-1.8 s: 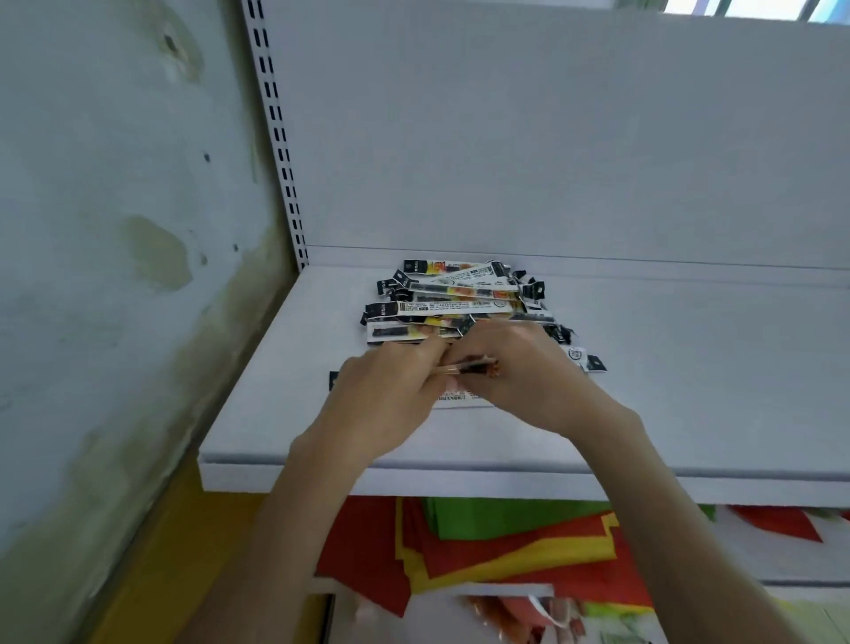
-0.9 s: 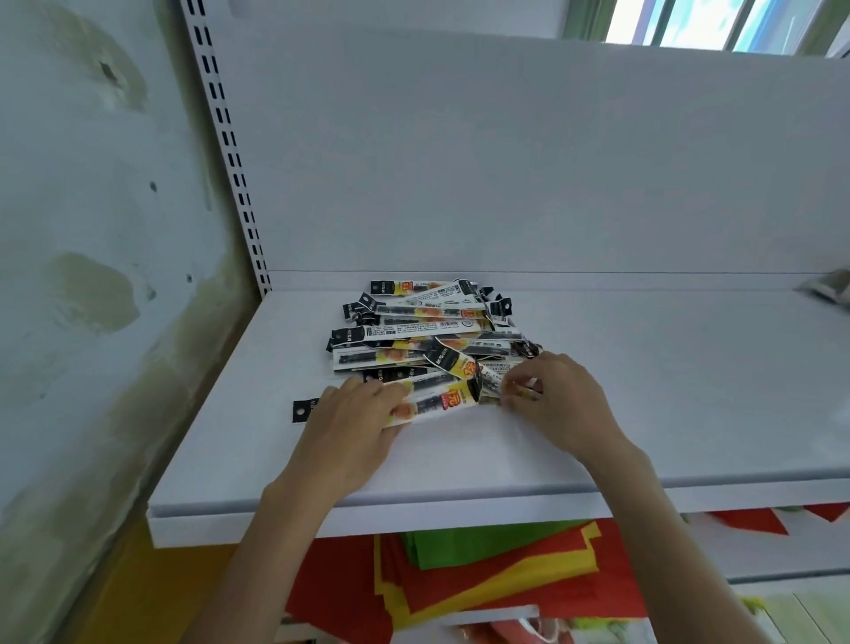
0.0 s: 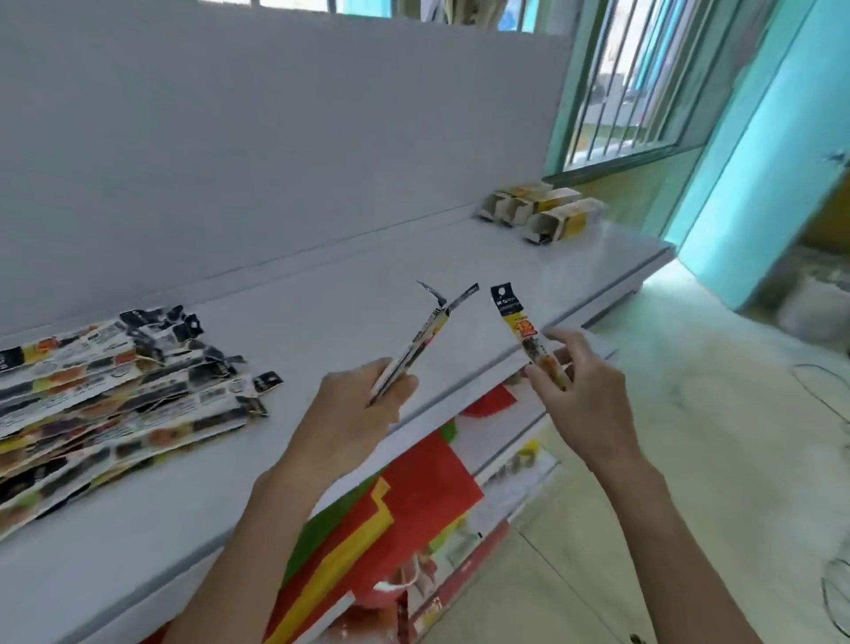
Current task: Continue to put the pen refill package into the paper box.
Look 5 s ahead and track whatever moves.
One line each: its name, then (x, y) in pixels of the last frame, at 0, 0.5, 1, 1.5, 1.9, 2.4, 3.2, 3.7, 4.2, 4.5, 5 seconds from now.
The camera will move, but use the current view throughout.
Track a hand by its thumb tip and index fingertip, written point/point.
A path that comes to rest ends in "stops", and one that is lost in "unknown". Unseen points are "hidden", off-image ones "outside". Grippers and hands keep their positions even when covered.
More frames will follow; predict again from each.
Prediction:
yellow and white paper box: (563, 220) (563, 220) (563, 220) (563, 220) (563, 220) (563, 220) (567, 225) (574, 192) (584, 191) (584, 194) (586, 199)
pair of pen refill packages: (418, 345) (688, 345) (690, 220) (559, 191) (536, 206) (537, 203) (525, 208) (601, 147) (579, 182) (559, 194) hidden
single pen refill package: (531, 339) (785, 368) (749, 249) (614, 186) (563, 160) (548, 225) hidden hidden hidden hidden hidden
left hand: (409, 370)/(400, 395) (676, 356)/(662, 376) (677, 229)/(664, 244) (562, 206)/(563, 215) (546, 216)/(545, 237) (534, 199)/(539, 198) (529, 198)/(515, 203) (596, 146)/(589, 177) (578, 180)/(569, 197) (576, 176)/(585, 174) (575, 197)/(578, 195)
right hand: (526, 364)/(537, 335) (792, 395)/(793, 378) (751, 265)/(752, 252) (622, 198)/(617, 187) (564, 171)/(563, 159) (556, 220)/(536, 208) (577, 222)/(557, 199) (585, 202)/(580, 171) (591, 204)/(586, 172) (587, 212)/(583, 179) (582, 212)/(571, 182)

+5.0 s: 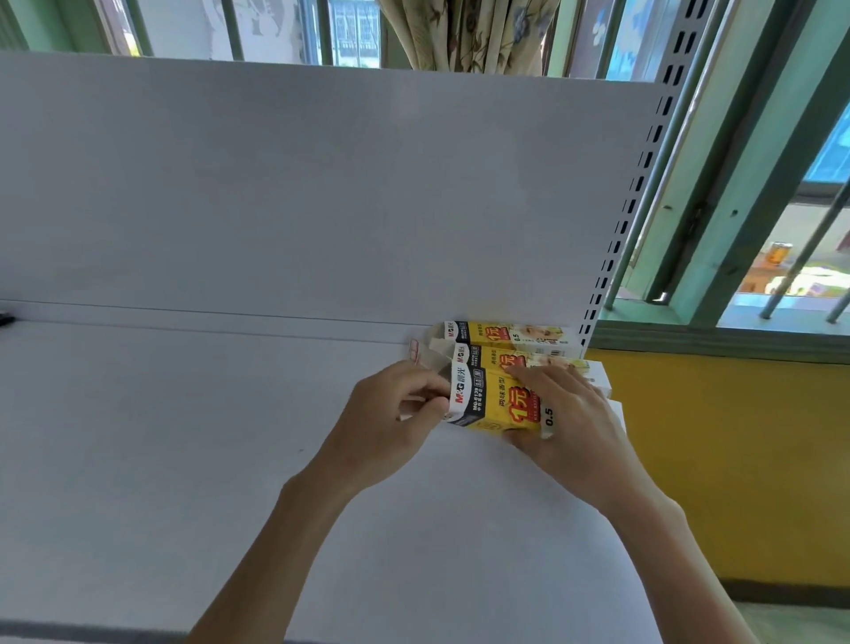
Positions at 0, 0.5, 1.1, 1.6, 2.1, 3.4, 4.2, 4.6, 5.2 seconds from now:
yellow and white paper box: (529, 404) (545, 421) stops
left hand: (439, 393)/(455, 392) (334, 459)/(343, 426) outside unknown
right hand: (501, 425)/(507, 357) (429, 428)/(415, 373) outside outside outside outside outside outside outside

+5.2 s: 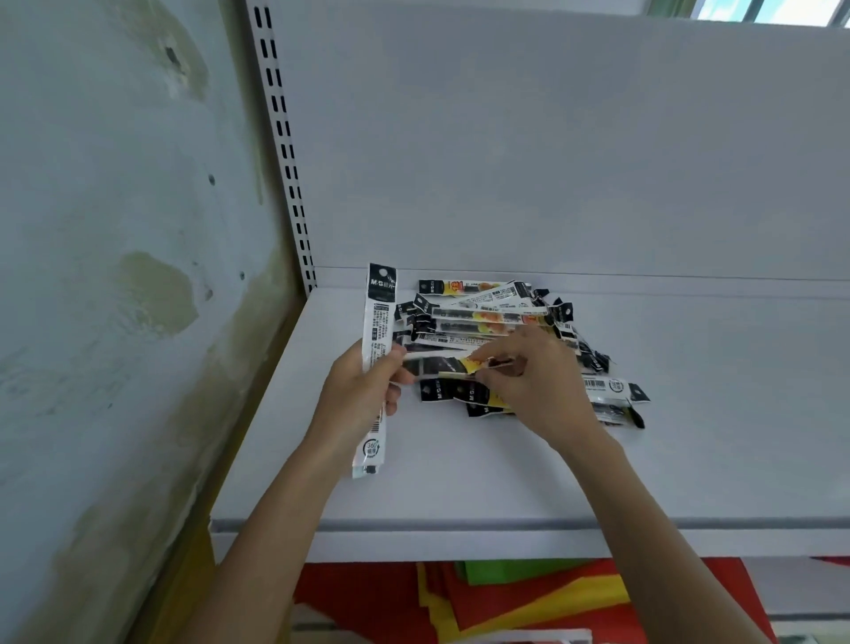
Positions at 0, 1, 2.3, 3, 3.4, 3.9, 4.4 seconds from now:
white pen refill package with barcode: (376, 369) outside outside outside outside outside outside
single pen refill package: (462, 364) outside outside outside outside outside hidden
left hand: (398, 347)/(407, 345) outside outside outside outside outside outside
right hand: (475, 365)/(467, 351) outside outside outside outside outside outside

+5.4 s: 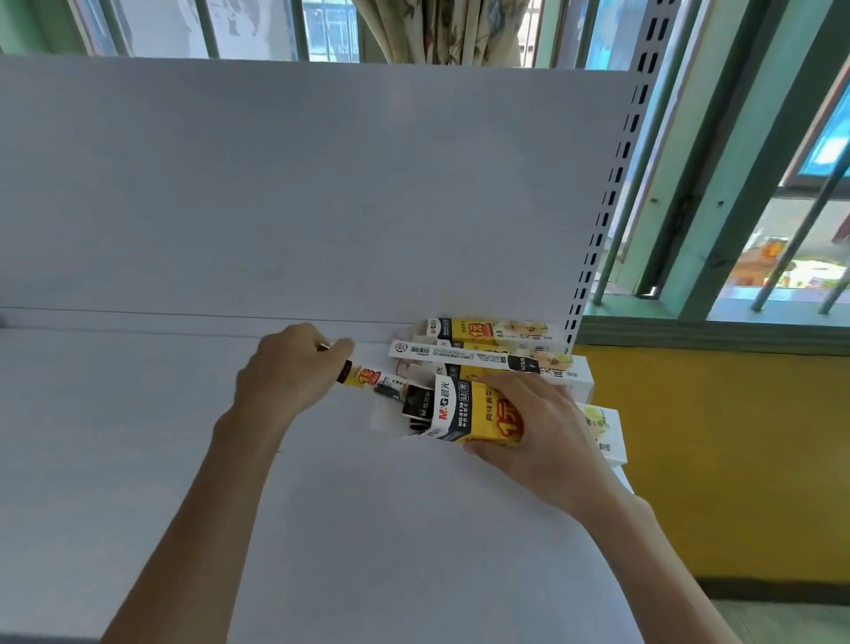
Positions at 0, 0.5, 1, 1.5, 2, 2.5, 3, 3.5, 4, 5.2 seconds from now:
yellow and white paper box: (521, 417) (524, 421) (532, 415) (523, 408) (516, 402) (506, 402) (488, 406) (497, 414) (516, 422) hidden
black and yellow pen refill package: (388, 385) (408, 410) hidden hidden hidden hidden hidden hidden hidden hidden
white pen refill package with barcode: (462, 355) (462, 355) (450, 313) (334, 316) (350, 327) (368, 361) (398, 395) hidden hidden hidden
left hand: (346, 340)/(333, 345) (383, 322)/(400, 323) (421, 326)/(431, 310) (387, 328)/(381, 329) (384, 327)/(395, 344) (305, 310)/(315, 313) (395, 391)/(409, 399) (411, 404)/(411, 392) (420, 427)/(436, 413) unknown
right hand: (459, 436)/(470, 366) (463, 447)/(472, 377) (478, 428)/(484, 359) (469, 422)/(481, 357) (460, 417)/(476, 351) (449, 422)/(463, 354) (438, 423)/(449, 362) (445, 429)/(449, 366) (458, 435)/(456, 370) outside

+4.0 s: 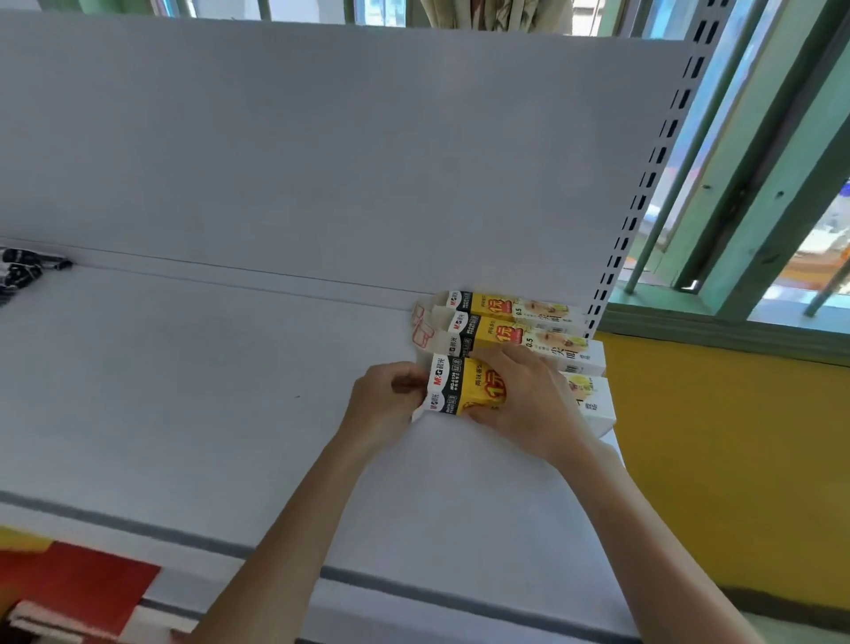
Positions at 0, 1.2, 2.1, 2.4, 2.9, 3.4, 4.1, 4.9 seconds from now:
left hand: (428, 390)/(444, 379) outside outside outside outside outside outside outside
right hand: (462, 401)/(467, 341) outside outside outside outside outside outside outside

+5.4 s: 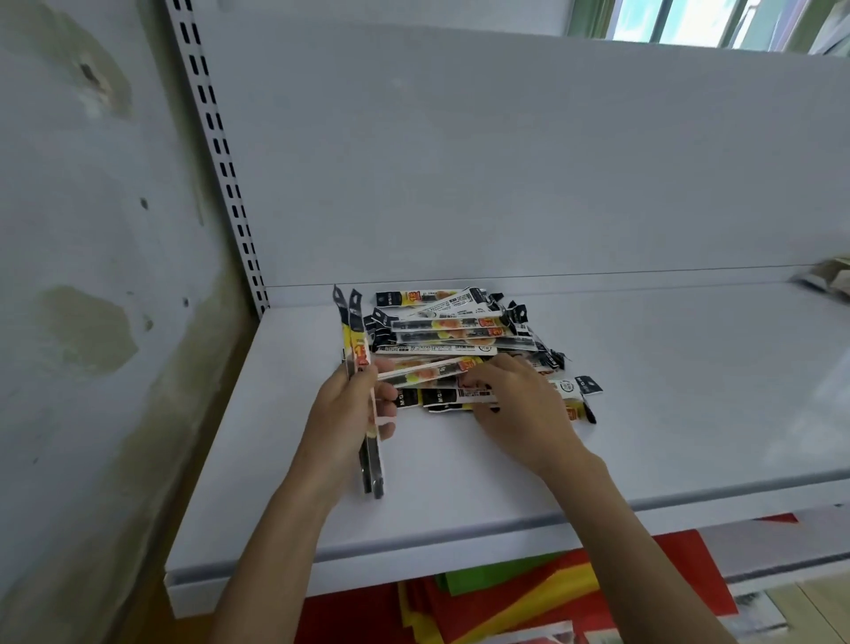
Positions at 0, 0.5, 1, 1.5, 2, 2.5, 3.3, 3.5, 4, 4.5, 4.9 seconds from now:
bunch of pen refill packages: (363, 392) (365, 393) (429, 373) (721, 376) outside outside outside outside outside outside outside
left hand: (372, 362)/(399, 365) (380, 367)/(403, 373) (469, 385)/(460, 365) (734, 387)/(747, 395) outside outside outside outside outside outside outside
right hand: (478, 395)/(459, 375) (465, 360)/(482, 343) (464, 350)/(444, 335) outside outside outside outside outside outside outside outside

